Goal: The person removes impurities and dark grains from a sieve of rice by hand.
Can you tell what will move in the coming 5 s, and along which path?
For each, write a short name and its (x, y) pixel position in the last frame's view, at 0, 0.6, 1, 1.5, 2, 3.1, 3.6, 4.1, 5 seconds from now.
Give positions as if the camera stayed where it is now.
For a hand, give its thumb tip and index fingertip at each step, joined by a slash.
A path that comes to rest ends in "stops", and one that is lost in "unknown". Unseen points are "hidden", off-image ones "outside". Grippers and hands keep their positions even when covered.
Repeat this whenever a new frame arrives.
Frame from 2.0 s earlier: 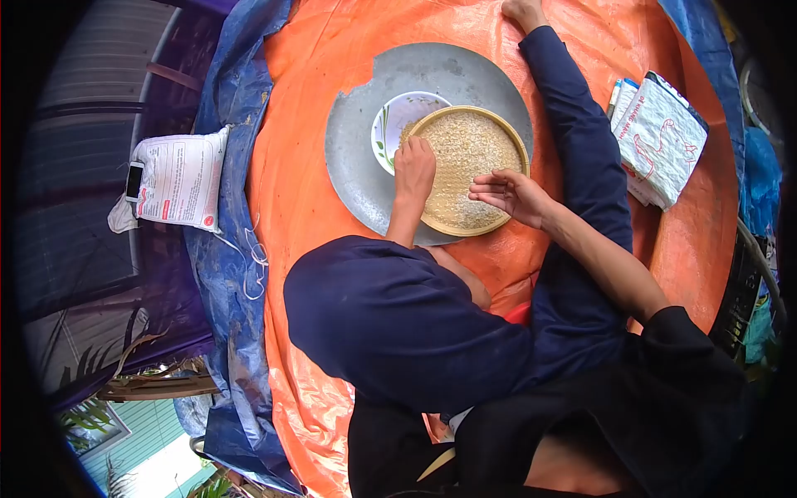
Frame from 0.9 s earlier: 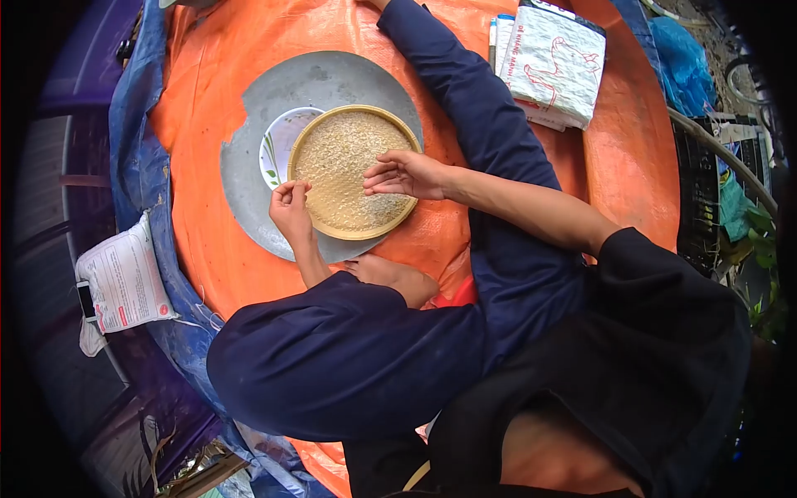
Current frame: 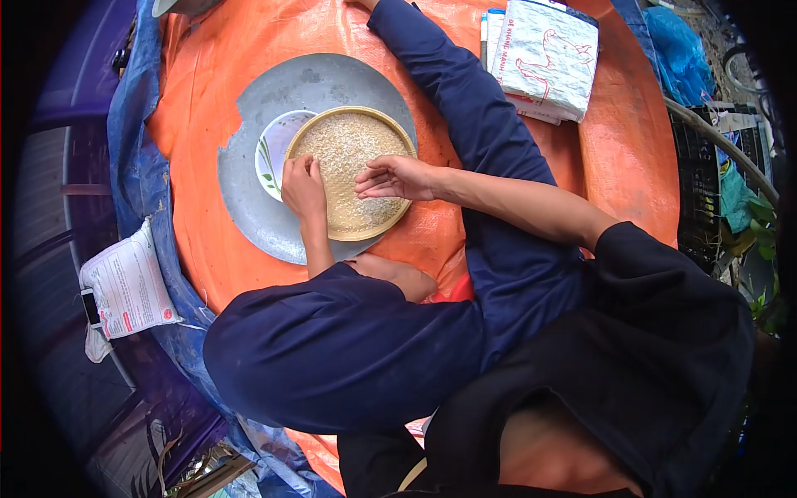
left hand: (315, 162)/(311, 158) (314, 165)/(310, 168) (322, 169)/(319, 171) (316, 162)/(315, 163) (315, 166)/(309, 170) (331, 172)/(324, 167) (343, 177)/(336, 172) (366, 178)/(359, 168) (355, 178)/(350, 171)

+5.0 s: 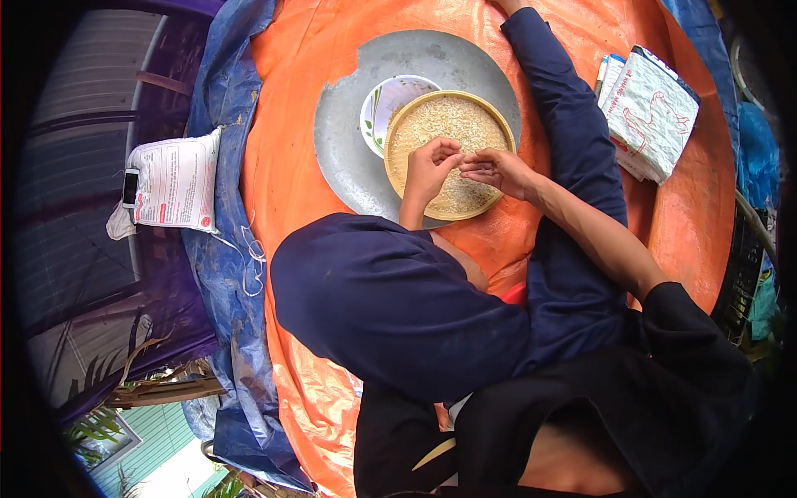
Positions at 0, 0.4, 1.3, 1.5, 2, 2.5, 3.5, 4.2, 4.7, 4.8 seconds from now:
small bunch of dark grains and impurities: (497, 172) (496, 172) (493, 168) (491, 171) (489, 172) (491, 171) (499, 164) (495, 161) stops
left hand: (460, 158)/(457, 149) (449, 154)/(443, 148) (437, 154)/(435, 152) (434, 150)/(432, 148) (426, 136)/(423, 131) (434, 124)/(433, 122) (414, 137)/(421, 127) (407, 121)/(412, 118) (407, 115)/(416, 107) (409, 121)/(418, 110)
right hand: (480, 150)/(465, 161) (479, 151)/(465, 162) (483, 132)/(458, 158) (482, 134)/(456, 165) (477, 140)/(454, 164) (477, 143)/(454, 159) (483, 133)/(468, 152) (480, 133)/(464, 147) (486, 126)/(468, 142) (484, 128)/(466, 143)

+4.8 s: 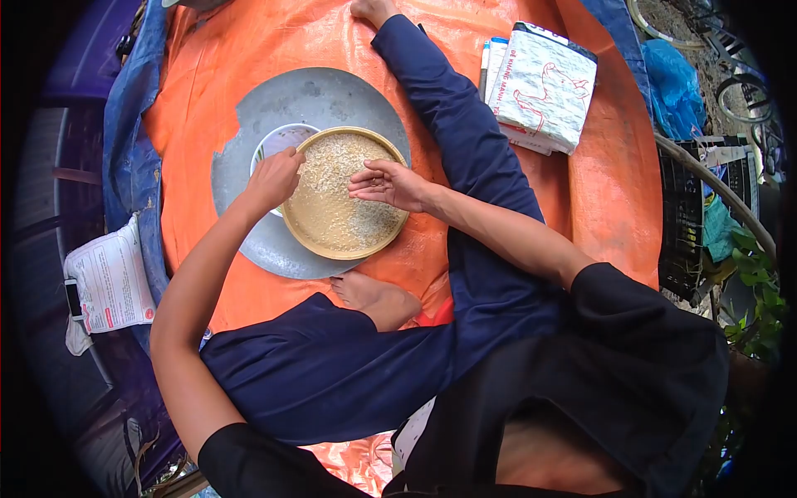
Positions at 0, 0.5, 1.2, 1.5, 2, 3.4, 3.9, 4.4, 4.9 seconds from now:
left hand: (293, 175)/(300, 160) (290, 181)/(289, 171) (289, 181)/(289, 184) (291, 185)/(293, 184) (289, 185)/(290, 185) (294, 186)/(294, 186) (292, 197)/(290, 198) (309, 190)/(314, 185) (318, 194)/(328, 181)

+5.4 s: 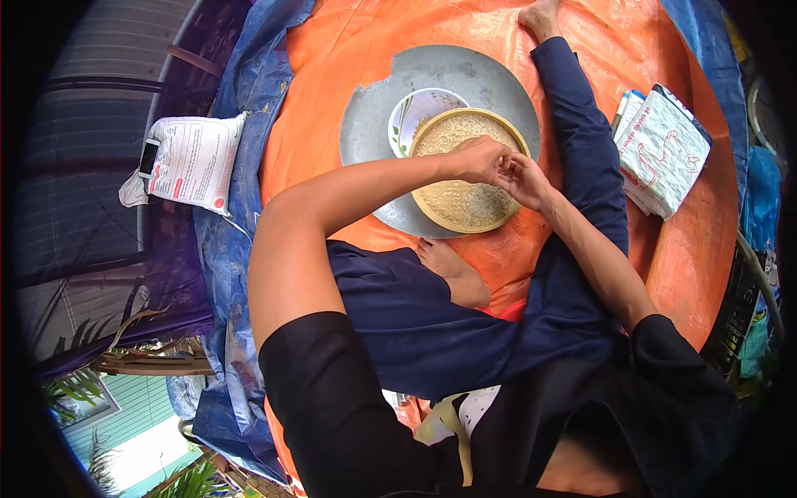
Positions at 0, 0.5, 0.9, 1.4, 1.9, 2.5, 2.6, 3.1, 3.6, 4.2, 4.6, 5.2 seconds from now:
left hand: (493, 178)/(501, 166) (460, 137)/(463, 129) (452, 144)/(465, 130) (452, 148)/(467, 128) (451, 145)/(467, 127) (446, 152)/(449, 149) (445, 152)/(447, 150) (442, 155)/(446, 153) (449, 157)/(446, 159) (445, 155)/(442, 150) (446, 154)/(445, 151) (441, 161)/(440, 159)

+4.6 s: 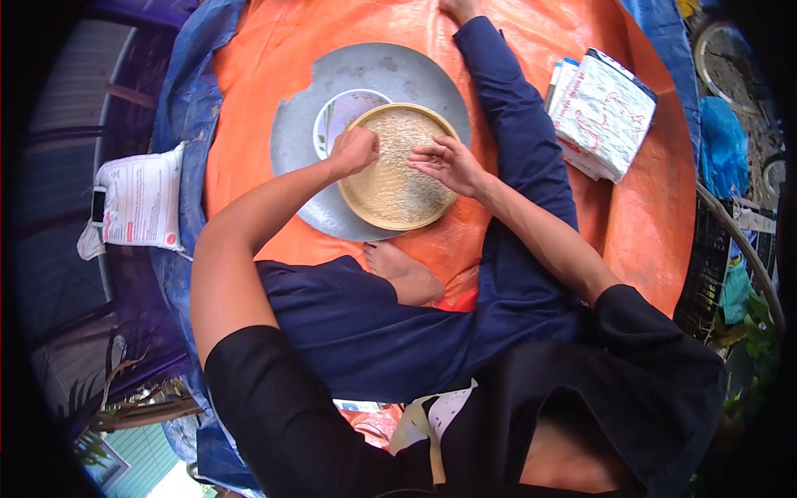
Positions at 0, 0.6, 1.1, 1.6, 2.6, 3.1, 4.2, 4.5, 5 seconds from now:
small bunch of dark grains and impurities: (442, 163) (442, 165) (441, 165) (440, 164) (440, 171) (440, 171) (432, 183) (430, 200) (429, 206)
left hand: (373, 155)/(372, 152) (368, 163)/(367, 161) (371, 164)/(369, 162) (374, 169)/(372, 168) (411, 173)/(419, 171) (411, 174)/(415, 170) (378, 158)/(386, 152) stops
right hand: (435, 134)/(414, 152) (434, 136)/(413, 153) (434, 137)/(414, 155) (434, 138)/(415, 154) (429, 146)/(414, 162) (429, 146)/(414, 162) (417, 162)/(401, 179) (410, 179)/(397, 194) (408, 191)/(396, 204)

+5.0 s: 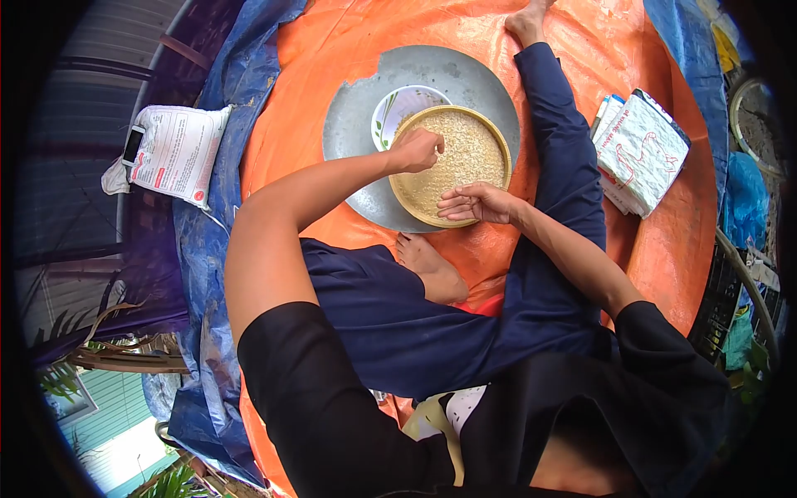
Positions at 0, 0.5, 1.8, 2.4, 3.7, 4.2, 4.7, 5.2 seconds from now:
small bunch of dark grains and impurities: (474, 205) (478, 199) (481, 185) stops
left hand: (430, 153)/(440, 148) (427, 154)/(439, 154) (424, 161)/(432, 158) (431, 165)/(445, 155) (435, 163)/(438, 159) (433, 163)/(432, 160) (419, 176)/(423, 176) (422, 173)/(428, 167)
right hand: (457, 187)/(443, 198) (461, 186)/(447, 191) (473, 159)/(451, 169) (475, 156)/(452, 166) (475, 154)/(451, 164) (472, 157)/(451, 166) stops

